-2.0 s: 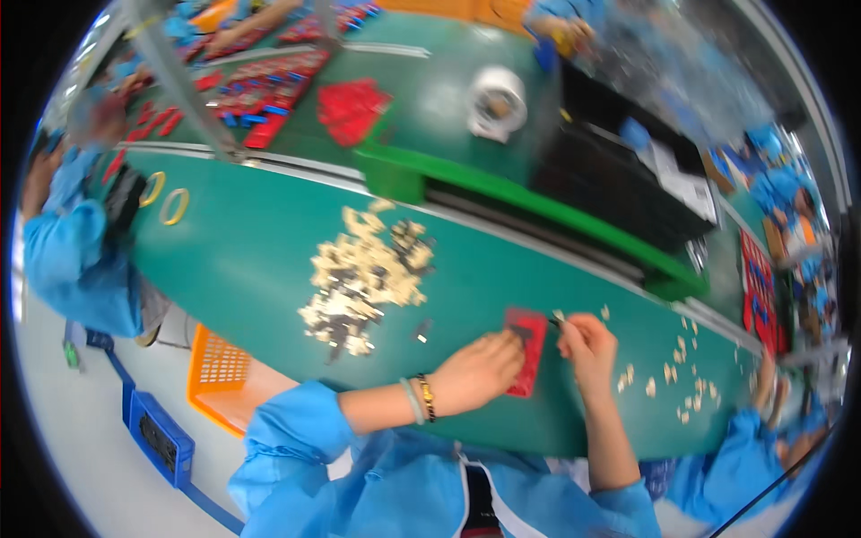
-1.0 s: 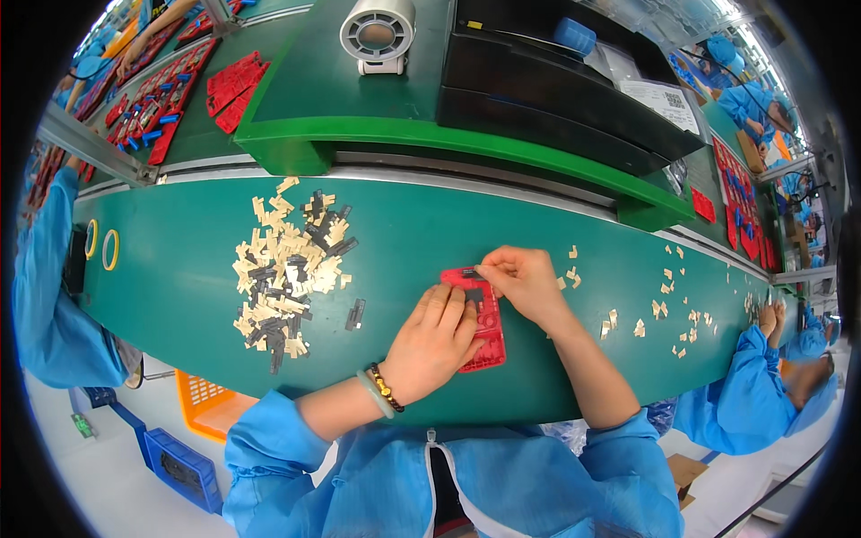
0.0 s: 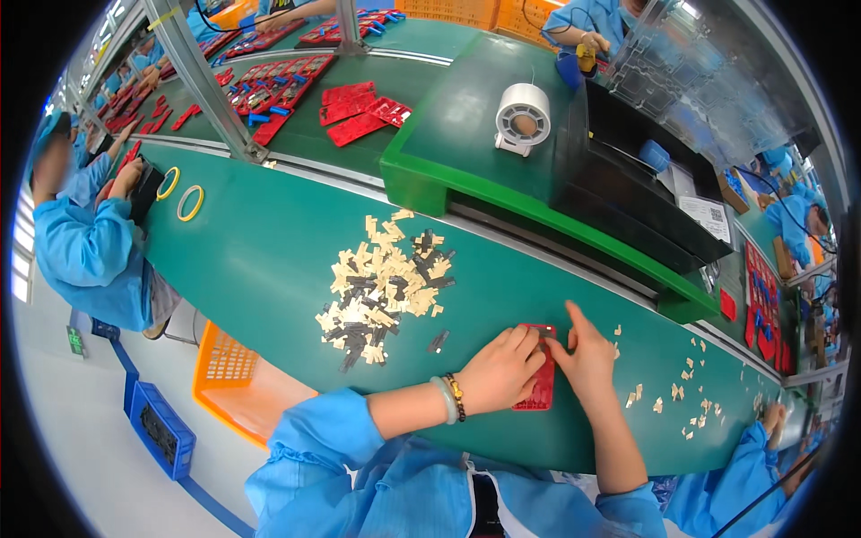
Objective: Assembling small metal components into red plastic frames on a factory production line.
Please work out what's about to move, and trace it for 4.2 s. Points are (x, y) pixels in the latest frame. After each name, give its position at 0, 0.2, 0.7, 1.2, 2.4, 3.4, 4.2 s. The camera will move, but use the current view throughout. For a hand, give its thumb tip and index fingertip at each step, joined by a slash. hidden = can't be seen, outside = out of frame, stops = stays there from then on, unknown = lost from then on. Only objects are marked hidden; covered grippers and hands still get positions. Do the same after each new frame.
red plastic frame: (537, 367) (540, 368) (544, 373) (555, 356) hidden hidden hidden
red plastic frame: hidden hidden hidden hidden hidden (717, 326) (737, 314)
small black adhesive component: (545, 332) (548, 328) (555, 325) (562, 321) hidden hidden hidden
left hand: (532, 382)/(540, 353) (533, 375)/(542, 346) (548, 356)/(547, 346) (517, 344)/(518, 303) (362, 265)/(361, 258) (419, 304)/(423, 308) (507, 315)/(502, 314)
right hand: (554, 342)/(561, 328) (555, 350)/(561, 334) (537, 414)/(543, 402) (552, 405)/(556, 396) (641, 344)/(640, 333) (711, 353)/(719, 344) (721, 332)/(729, 321)

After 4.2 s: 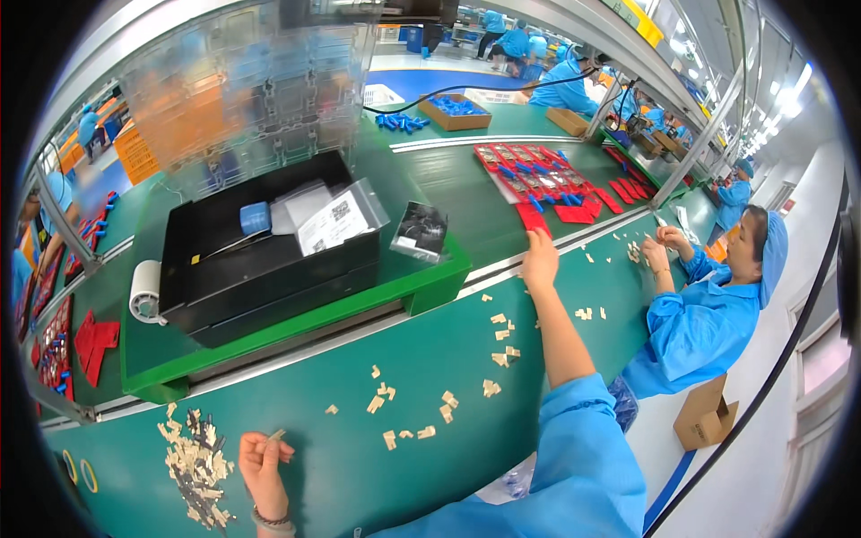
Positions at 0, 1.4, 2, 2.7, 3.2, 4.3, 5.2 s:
red plastic frame: (533, 219) (329, 458) (329, 458) (329, 458) (329, 458) (329, 458) (345, 461)
small black adhesive component: (277, 434) hidden (329, 461) (361, 478) (368, 487) (317, 422) (316, 432)
bunch of beige backing paper scraps: (444, 390) (569, 339) (556, 344) stops
left hand: (273, 439)/(271, 440) (326, 470)/(325, 466) (326, 471)/(327, 464) (353, 487)/(351, 485) (358, 494)/(355, 491) (292, 455)/(280, 434) (339, 473)/(329, 455)
right hand: (531, 248)/(530, 232) (514, 336)/(518, 316) (340, 475)/(338, 465) (367, 480)/(360, 477) (377, 486)/(371, 472) (326, 425)/(328, 421) (322, 429)/(329, 427)

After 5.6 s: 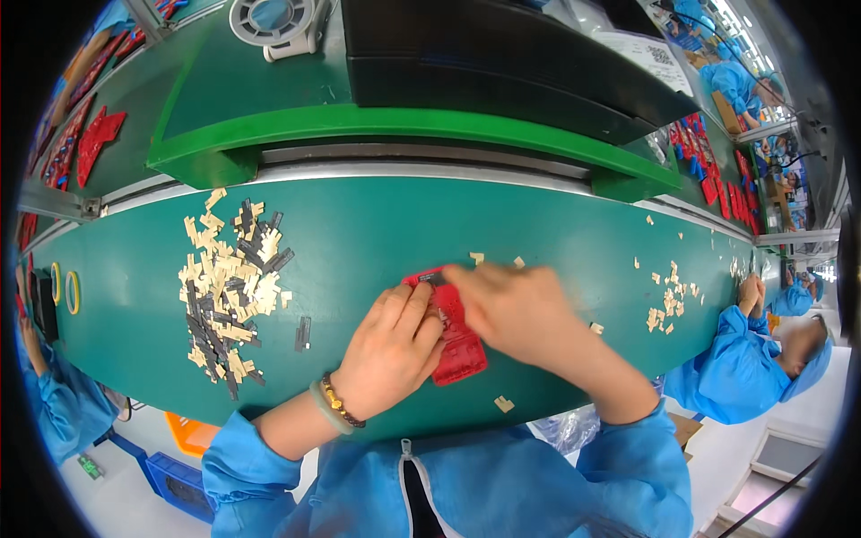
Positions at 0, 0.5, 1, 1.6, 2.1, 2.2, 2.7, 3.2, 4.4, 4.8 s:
red plastic frame: (448, 327) (444, 331) (436, 291) hidden hidden hidden hidden hidden hidden hidden
red plastic frame: hidden hidden hidden hidden hidden hidden hidden hidden (476, 324) (432, 347)
left hand: (435, 344)/(437, 308) (435, 313)/(436, 269) (413, 298)/(413, 247) (453, 330)/(464, 323) (476, 315)/(477, 246) (451, 308)/(450, 236) (480, 356)/(457, 235) (473, 354)/(468, 292) (208, 251)/(207, 240) (398, 284)/(399, 274)
right hand: (471, 298)/(462, 277) (454, 384)/(455, 362) (450, 344)/(453, 331) (640, 127)/(642, 111) (491, 302)/(493, 254) (440, 324)/(447, 252) (495, 414)/(465, 257) (516, 394)/(500, 265) (493, 385)/(489, 385) (419, 312)/(426, 267)

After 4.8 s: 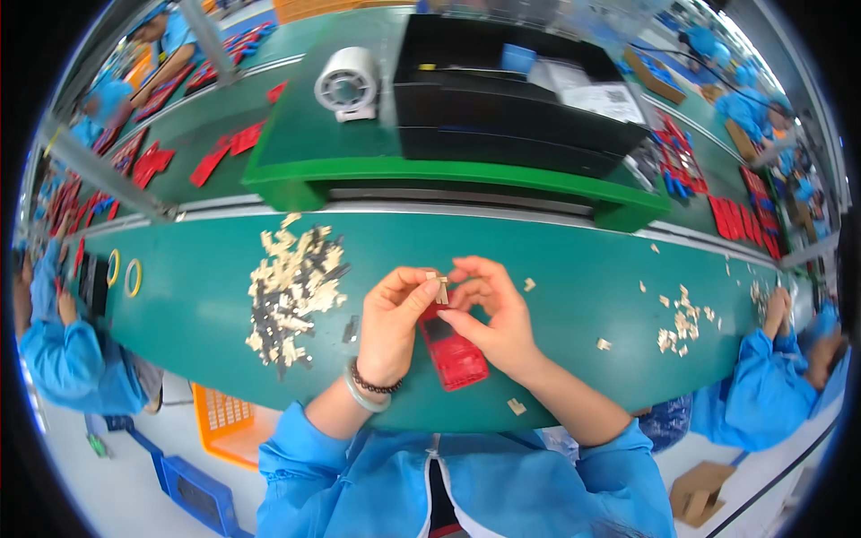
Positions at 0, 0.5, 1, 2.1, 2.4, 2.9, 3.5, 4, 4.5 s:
small black adhesive component: (443, 289) (477, 318) hidden hidden (446, 298) stops
left hand: (432, 284)/(434, 277) (471, 325)/(472, 321) (477, 375)/(487, 357) (434, 317)/(443, 290) (454, 364)/(448, 325) (457, 363)/(449, 325) (453, 356)/(448, 324) (453, 325)/(448, 293) (429, 327)/(429, 285)
right hand: (446, 307)/(453, 273) (489, 322)/(486, 312) (515, 338)/(527, 324) (460, 318)/(474, 306) (451, 297)/(456, 298) (451, 301)/(458, 302) (468, 317)/(461, 304) (472, 397)/(463, 375) (476, 383)/(477, 377)

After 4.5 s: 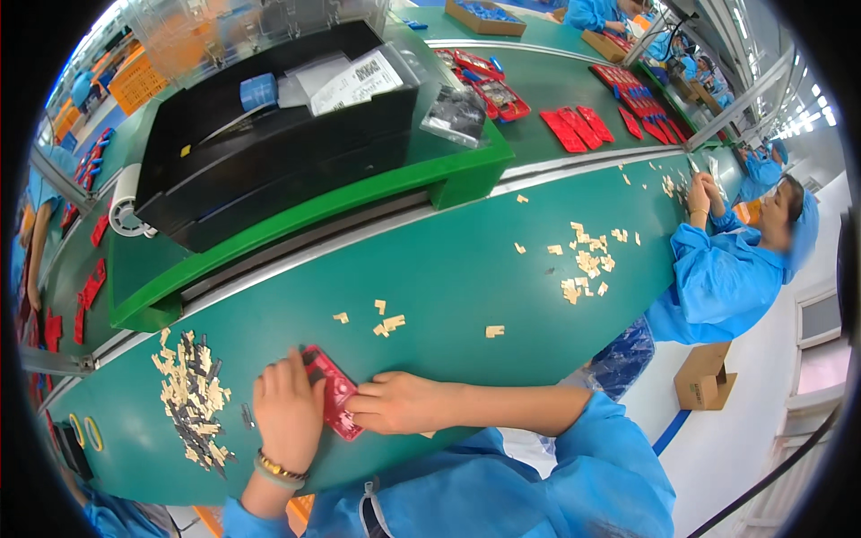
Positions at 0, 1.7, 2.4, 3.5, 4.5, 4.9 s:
red plastic frame: hidden (347, 379) (320, 389) (320, 389) (338, 385) (337, 385)
small black adhesive component: (248, 416) (247, 414) (317, 399) (355, 416) (326, 342) (326, 343)
left hand: (311, 386)/(288, 351) (245, 418)/(233, 404) (318, 405)/(319, 376) (356, 430)/(349, 418) (347, 392)/(330, 367) (346, 392)/(331, 367)
right hand: (377, 421)/(373, 416) (373, 426)/(351, 420) (317, 390)/(316, 383) (370, 426)/(367, 409) (330, 336)/(339, 339) (329, 334)/(339, 336)

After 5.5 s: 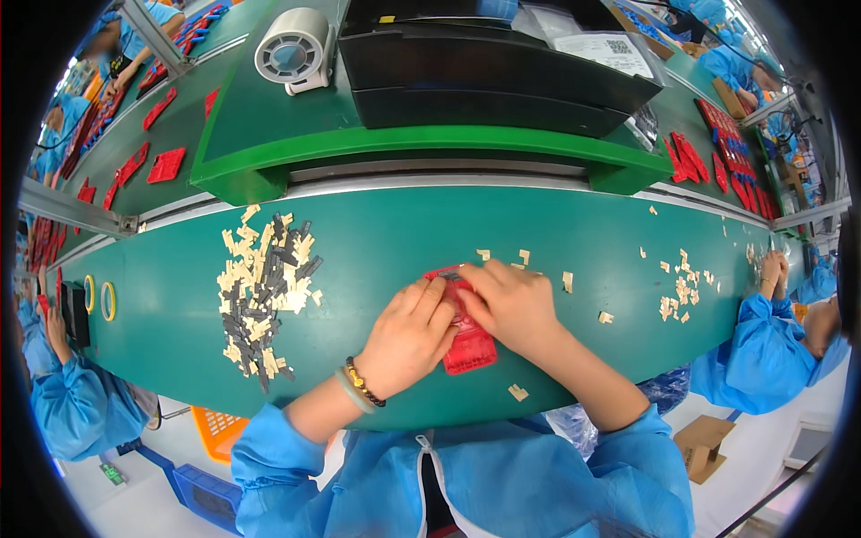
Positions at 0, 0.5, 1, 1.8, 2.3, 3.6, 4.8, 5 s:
red plastic frame: (463, 321) (463, 318) (429, 340) hidden hidden hidden hidden hidden
red plastic frame: hidden (693, 156) (675, 153) (544, 271) (457, 328) stops
small black adhesive component: (451, 274) (429, 285) (408, 294) hidden hidden hidden hidden hidden
small black adhesive component: hidden hidden hidden hidden (433, 292) (467, 323) (451, 281) (447, 282)
left hand: (450, 328)/(450, 298) (449, 298)/(452, 265) (413, 392)/(424, 354) (283, 236)/(277, 231) (419, 300)/(420, 295) (457, 325)/(458, 310) (447, 338)/(442, 305) (448, 339)/(442, 305)
right hand: (465, 288)/(475, 273) (610, 252)/(614, 243) (667, 181)/(670, 159) (541, 326)/(532, 328) (451, 300)/(450, 273) (527, 339)/(534, 328) (458, 275)/(465, 279) (456, 276)/(463, 280)

